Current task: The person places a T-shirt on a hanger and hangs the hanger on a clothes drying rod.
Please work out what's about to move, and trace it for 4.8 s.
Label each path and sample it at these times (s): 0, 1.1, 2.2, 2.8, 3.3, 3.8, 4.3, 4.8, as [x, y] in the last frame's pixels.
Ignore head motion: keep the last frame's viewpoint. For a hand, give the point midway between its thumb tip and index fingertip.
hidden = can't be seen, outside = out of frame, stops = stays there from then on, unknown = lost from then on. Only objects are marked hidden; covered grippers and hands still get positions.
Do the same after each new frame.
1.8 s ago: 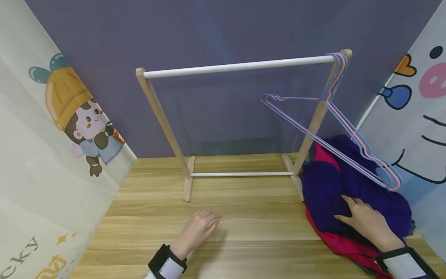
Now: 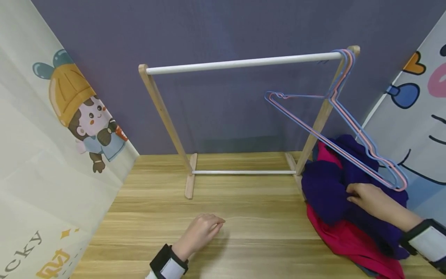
dark purple T-shirt: [348, 198] [323, 198] [270, 164] [255, 182] [260, 193] [259, 195] [254, 200] [253, 200]
left hand: [225, 226] [227, 226] [210, 210] [202, 187] [240, 187] [239, 185] [235, 174] [235, 166]
right hand: [352, 200] [316, 161] [258, 113] [246, 138] [248, 154] [252, 161] [254, 169] [257, 172]

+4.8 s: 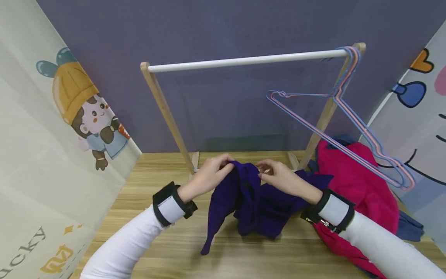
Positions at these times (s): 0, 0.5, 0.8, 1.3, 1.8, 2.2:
dark purple T-shirt: [254, 199] [247, 196] [246, 196] [249, 200] [254, 199] [252, 184]
left hand: [236, 165] [235, 160] [234, 160] [221, 169] [211, 170] [199, 151]
right hand: [259, 171] [254, 206] [254, 208] [276, 207] [288, 184] [288, 166]

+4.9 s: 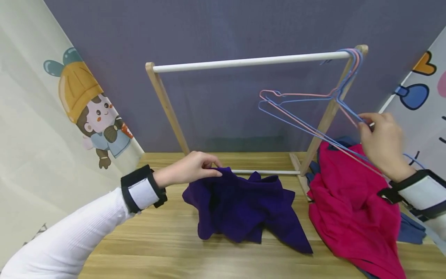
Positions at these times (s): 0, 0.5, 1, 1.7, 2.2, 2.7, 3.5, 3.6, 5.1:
blue wire hanger: [337, 104] [329, 99] [325, 101] [318, 136] [329, 149] [327, 155] [300, 163] [295, 163] [244, 172]
left hand: [224, 173] [221, 171] [220, 165] [214, 160] [209, 160] [213, 164] [219, 172] [221, 173] [239, 175]
right hand: [366, 119] [355, 113] [349, 115] [356, 148] [363, 158] [362, 164] [328, 171] [323, 172] [271, 179]

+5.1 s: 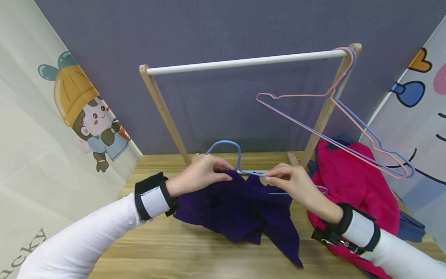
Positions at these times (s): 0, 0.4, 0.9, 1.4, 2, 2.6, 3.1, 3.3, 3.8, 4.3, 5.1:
dark purple T-shirt: [240, 208] [241, 207] [238, 205] [238, 203] [237, 203] [240, 202] [242, 200] [245, 198] [245, 196] [245, 196] [246, 200]
blue wire hanger: [240, 173] [237, 171] [232, 166] [228, 161] [225, 160] [218, 160] [210, 164] [213, 165] [217, 160] [216, 157] [229, 159]
left hand: [235, 176] [235, 173] [231, 168] [229, 164] [225, 163] [217, 162] [209, 168] [211, 167] [217, 162] [215, 158] [228, 159]
right hand: [268, 179] [264, 178] [270, 173] [261, 186] [267, 193] [294, 197] [307, 191] [309, 183] [297, 171] [302, 176] [279, 172]

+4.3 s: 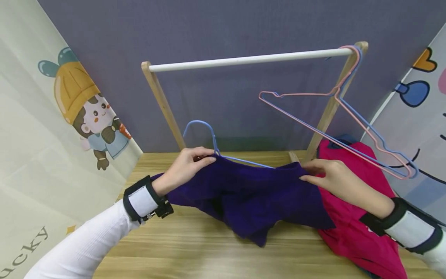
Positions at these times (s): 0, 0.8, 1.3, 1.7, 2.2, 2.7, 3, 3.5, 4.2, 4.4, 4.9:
dark purple T-shirt: [247, 195] [249, 200] [251, 201] [252, 201] [258, 193] [267, 189] [264, 192] [248, 190] [219, 185] [213, 180] [197, 176]
blue wire hanger: [218, 156] [232, 158] [237, 158] [243, 156] [249, 149] [239, 133] [234, 129] [224, 126] [190, 107] [180, 95] [172, 93]
left hand: [218, 157] [231, 159] [236, 159] [231, 159] [218, 159] [208, 142] [206, 134] [209, 123] [181, 119] [173, 126] [163, 139]
right hand: [305, 176] [282, 172] [271, 179] [276, 175] [290, 172] [297, 179] [287, 178] [258, 187] [210, 167] [198, 154] [178, 147]

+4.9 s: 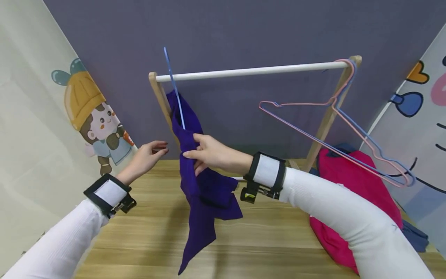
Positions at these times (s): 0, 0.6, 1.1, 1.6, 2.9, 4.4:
blue wire hanger: [178, 101] [177, 114] [176, 118] stops
bright pink T-shirt: [355, 186] [355, 186] [355, 186] [355, 186] [355, 186] [352, 215]
left hand: [167, 145] [169, 158] [169, 156] [186, 140] [318, 190] [278, 206]
right hand: [183, 152] [183, 161] [189, 166] [230, 166] [339, 205] [336, 197]

